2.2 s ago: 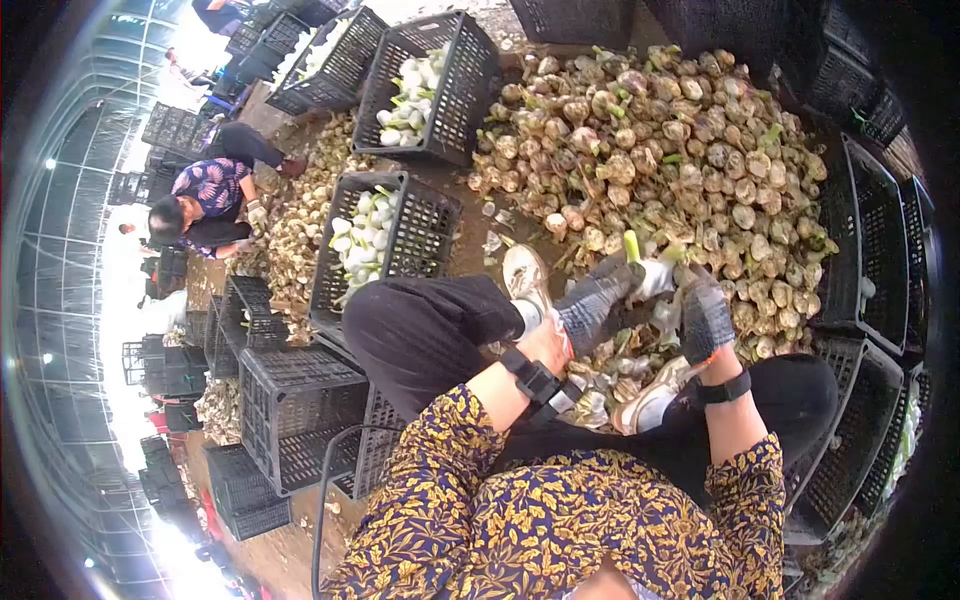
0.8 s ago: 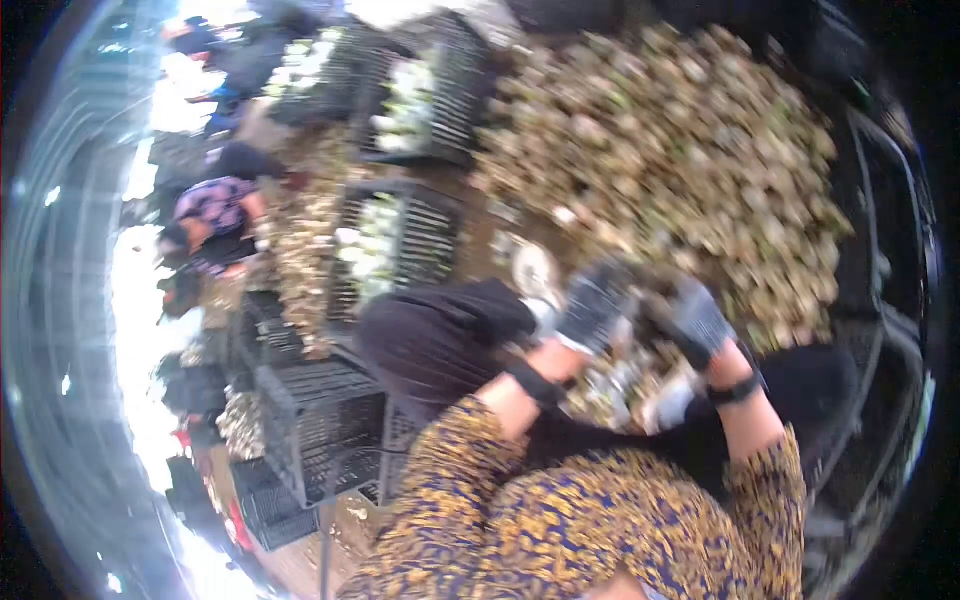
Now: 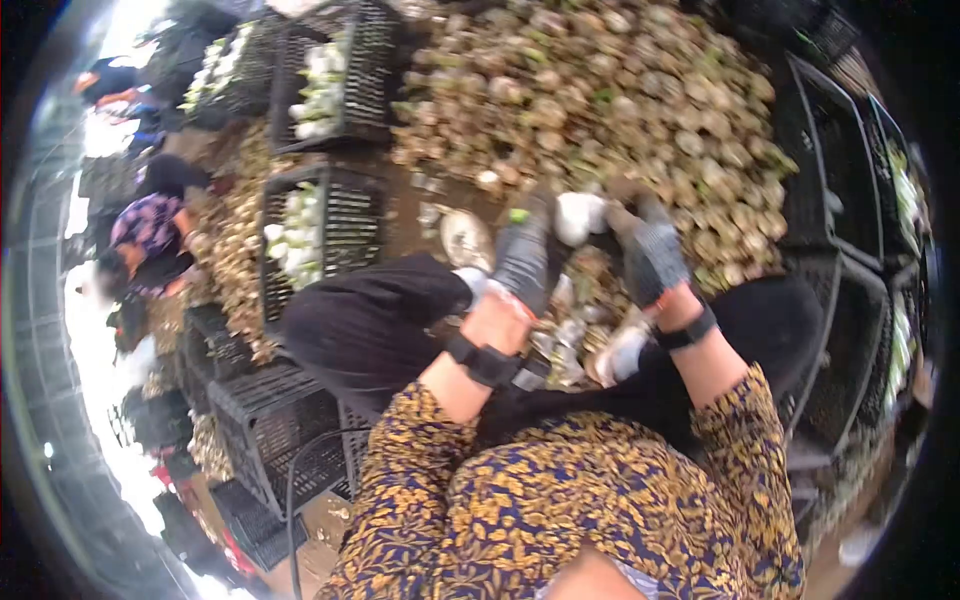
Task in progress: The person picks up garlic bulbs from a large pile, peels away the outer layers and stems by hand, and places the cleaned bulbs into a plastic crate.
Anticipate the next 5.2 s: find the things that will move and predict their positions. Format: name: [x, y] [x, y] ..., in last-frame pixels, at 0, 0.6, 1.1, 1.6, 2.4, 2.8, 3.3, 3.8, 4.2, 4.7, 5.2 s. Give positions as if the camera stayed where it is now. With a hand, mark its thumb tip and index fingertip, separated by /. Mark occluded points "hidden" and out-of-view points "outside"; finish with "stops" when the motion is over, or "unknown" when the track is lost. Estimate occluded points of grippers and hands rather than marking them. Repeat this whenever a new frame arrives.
garlic bulb with green stem: [578, 216] [530, 223] [425, 152] hidden hidden hidden hidden hidden hidden hidden hidden
small garlic bulb: [487, 180] [487, 180] [487, 180] [487, 180] [568, 182] [599, 214] [584, 225] [585, 226] [590, 227] [562, 213] [549, 235]
left hand: [536, 192]/[564, 197] [503, 181]/[517, 177] [398, 131]/[416, 133] [466, 144]/[449, 136] [560, 159]/[558, 150] [588, 208]/[584, 184] [564, 195]/[567, 198] [567, 203]/[578, 203] [578, 217]/[591, 219] [548, 190]/[560, 195] [522, 210]/[524, 203]
right hand: [610, 209]/[609, 195] [594, 239]/[579, 226] [565, 253]/[558, 249] [555, 263]/[550, 257] [593, 201]/[590, 197] [618, 208]/[608, 205] [607, 228]/[606, 217] [610, 224]/[612, 215] [616, 218]/[611, 215] [636, 200]/[619, 205] [572, 235]/[569, 237]

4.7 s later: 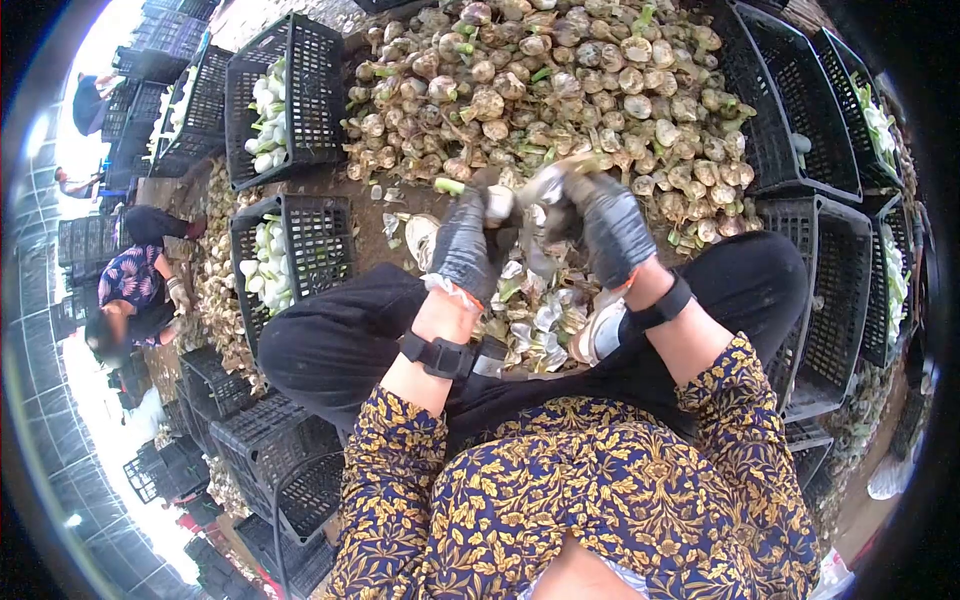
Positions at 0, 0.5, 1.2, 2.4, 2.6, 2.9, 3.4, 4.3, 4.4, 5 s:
small garlic bulb: [497, 202] [489, 227] [506, 236] [446, 210] [328, 211] hidden hidden hidden hidden hidden
large garlic bulb: [486, 105] [486, 105] [486, 105] [486, 105] [486, 105] [486, 105] [484, 106] [524, 230] [524, 230] [514, 236]
left hand: [480, 183]/[495, 185] [459, 207]/[462, 200] [492, 200]/[497, 195] [420, 189]/[435, 187] [333, 211]/[338, 205] [286, 183]/[293, 183] [479, 115]/[466, 106] [531, 230]/[512, 193] [526, 229]/[510, 196] [478, 199]/[511, 199]
right hand: [570, 175]/[554, 184] [510, 223]/[512, 225] [514, 234]/[523, 231] [520, 255]/[513, 234] [515, 256]/[507, 239] [500, 260]/[496, 248] [519, 231]/[511, 221] [539, 217]/[539, 231] [540, 221]/[536, 237] [543, 235]/[533, 216]

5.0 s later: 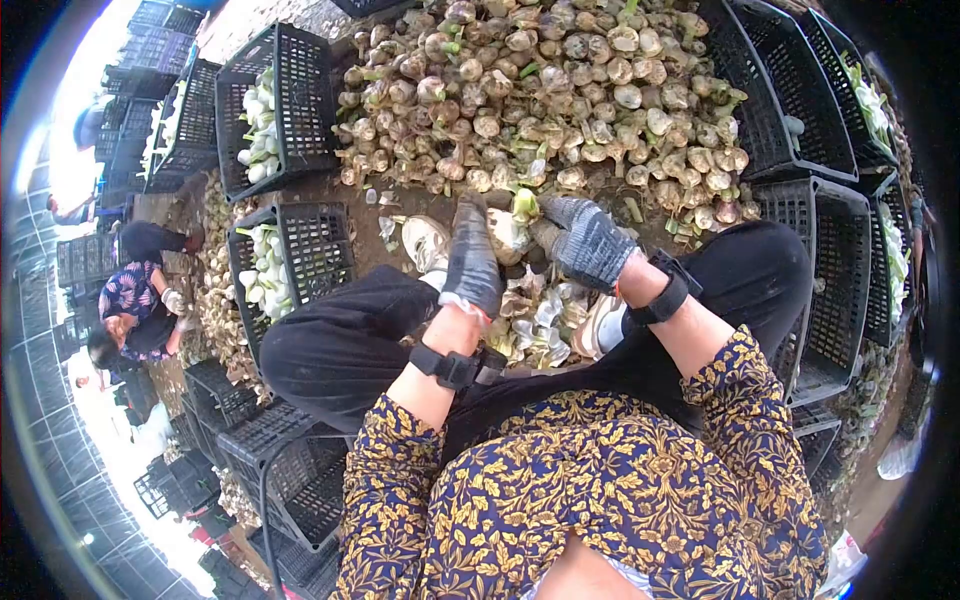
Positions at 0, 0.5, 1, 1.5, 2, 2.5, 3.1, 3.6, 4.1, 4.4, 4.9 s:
large garlic bulb: [509, 234] [514, 240] [473, 222] [480, 249] [501, 270] [497, 271] [513, 251] [507, 243] [516, 215] [521, 217] [453, 219]
left hand: [470, 199]/[503, 197] [486, 211]/[508, 211] [448, 208]/[472, 209] [463, 224]/[470, 215] [477, 226]/[485, 208] [470, 219]/[492, 201] [509, 244]/[506, 218] [519, 250]/[499, 209] [489, 190]/[506, 183] [490, 183]/[531, 188] [413, 192]/[443, 187]
right hand: [536, 231]/[526, 213] [539, 215]/[542, 210] [530, 295]/[516, 286] [527, 224]/[525, 212] [508, 236]/[506, 230] [512, 238]/[507, 236] [528, 214]/[523, 230] [524, 220]/[524, 206] [534, 193]/[525, 201] [545, 209]/[539, 217] [512, 271]/[505, 253]

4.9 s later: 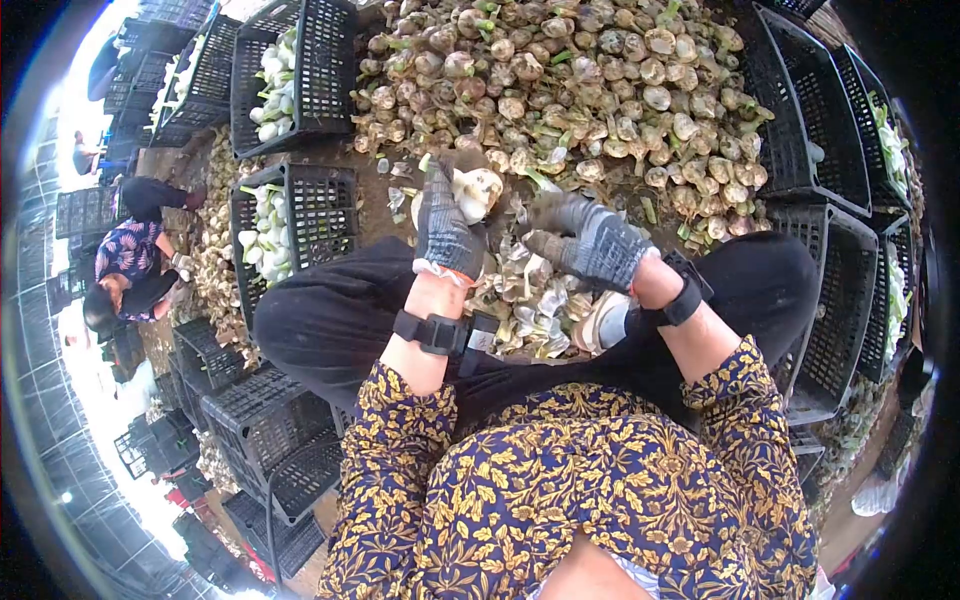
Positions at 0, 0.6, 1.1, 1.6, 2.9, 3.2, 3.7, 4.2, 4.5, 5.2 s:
large garlic bulb: [475, 193] [517, 220] [518, 218] [493, 205] [268, 17] hidden hidden hidden hidden hidden
garlic bulb with long stem: hidden hidden hidden hidden hidden hidden hidden [538, 184] [546, 195] [534, 209]
left hand: [438, 161]/[469, 160] [504, 196]/[507, 188] [496, 205]/[488, 186] [472, 187]/[498, 184] [304, 64]/[327, 67] [438, 139]/[419, 159] [441, 122]/[454, 129] [531, 182]/[528, 156] [543, 188]/[531, 149] [500, 166]/[531, 162]
right hand: [534, 254]/[528, 234] [526, 213]/[528, 221] [548, 222]/[546, 202] [529, 268]/[513, 265] [508, 263]/[517, 259] [512, 247]/[514, 233] [533, 234]/[532, 223] [556, 188]/[559, 174] [560, 187]/[554, 201] [560, 201]/[564, 192]

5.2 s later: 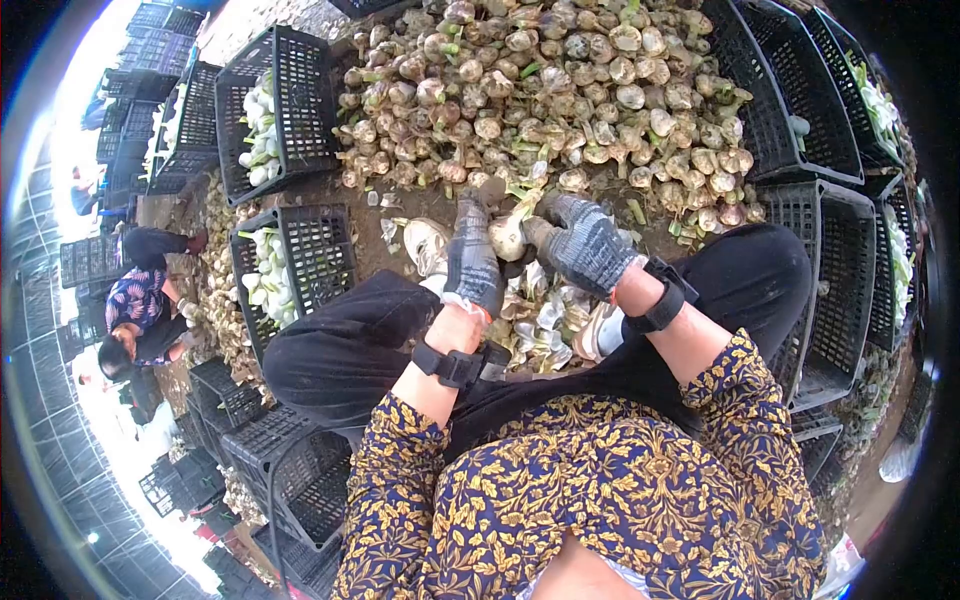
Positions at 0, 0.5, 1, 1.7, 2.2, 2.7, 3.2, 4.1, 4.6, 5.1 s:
garlic bulb with long stem: [509, 235] [513, 222] [530, 211] [511, 223] [441, 220] [489, 244] [488, 238] [477, 212] [232, 286] hidden
left hand: [470, 198]/[502, 188] [506, 226]/[510, 217] [499, 215]/[519, 213] [482, 213]/[509, 201] [412, 203]/[438, 201] [476, 224]/[478, 208] [460, 209]/[476, 206] [448, 197]/[462, 192] [214, 265]/[217, 270] [452, 173]/[429, 156]
right hand: [530, 226]/[536, 215] [542, 212]/[544, 202] [549, 205]/[542, 194] [545, 199]/[531, 204] [554, 205]/[545, 206] [492, 227]/[499, 246] [509, 235]/[514, 224] [536, 182]/[537, 164] [501, 273]/[487, 267] [500, 251]/[500, 252]

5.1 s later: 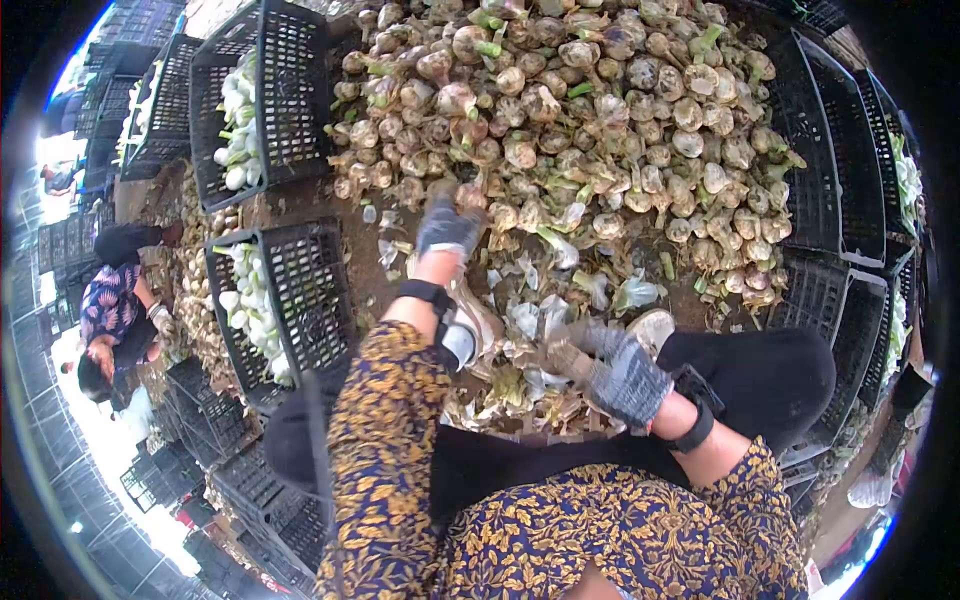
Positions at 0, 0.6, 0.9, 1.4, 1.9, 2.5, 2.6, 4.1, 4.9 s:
pinkish garlic bulb: [471, 196] [523, 205] [608, 308] [606, 377] [596, 375] [583, 370] [582, 369] [511, 378] [551, 397]
left hand: [476, 210]/[448, 182] [529, 222]/[505, 179] [609, 327]/[598, 249] [613, 375]/[588, 315] [553, 328]/[575, 308] [561, 340]/[578, 316] [549, 334]/[584, 320] [452, 317]/[517, 317] [528, 353]/[535, 332]
right hand: [557, 365]/[551, 355] [578, 316]/[581, 293] [621, 294]/[616, 271] [625, 350]/[619, 329] [616, 349]/[618, 326] [608, 338]/[603, 307] [609, 337]/[600, 315] [616, 336]/[604, 309] [560, 379]/[552, 365]

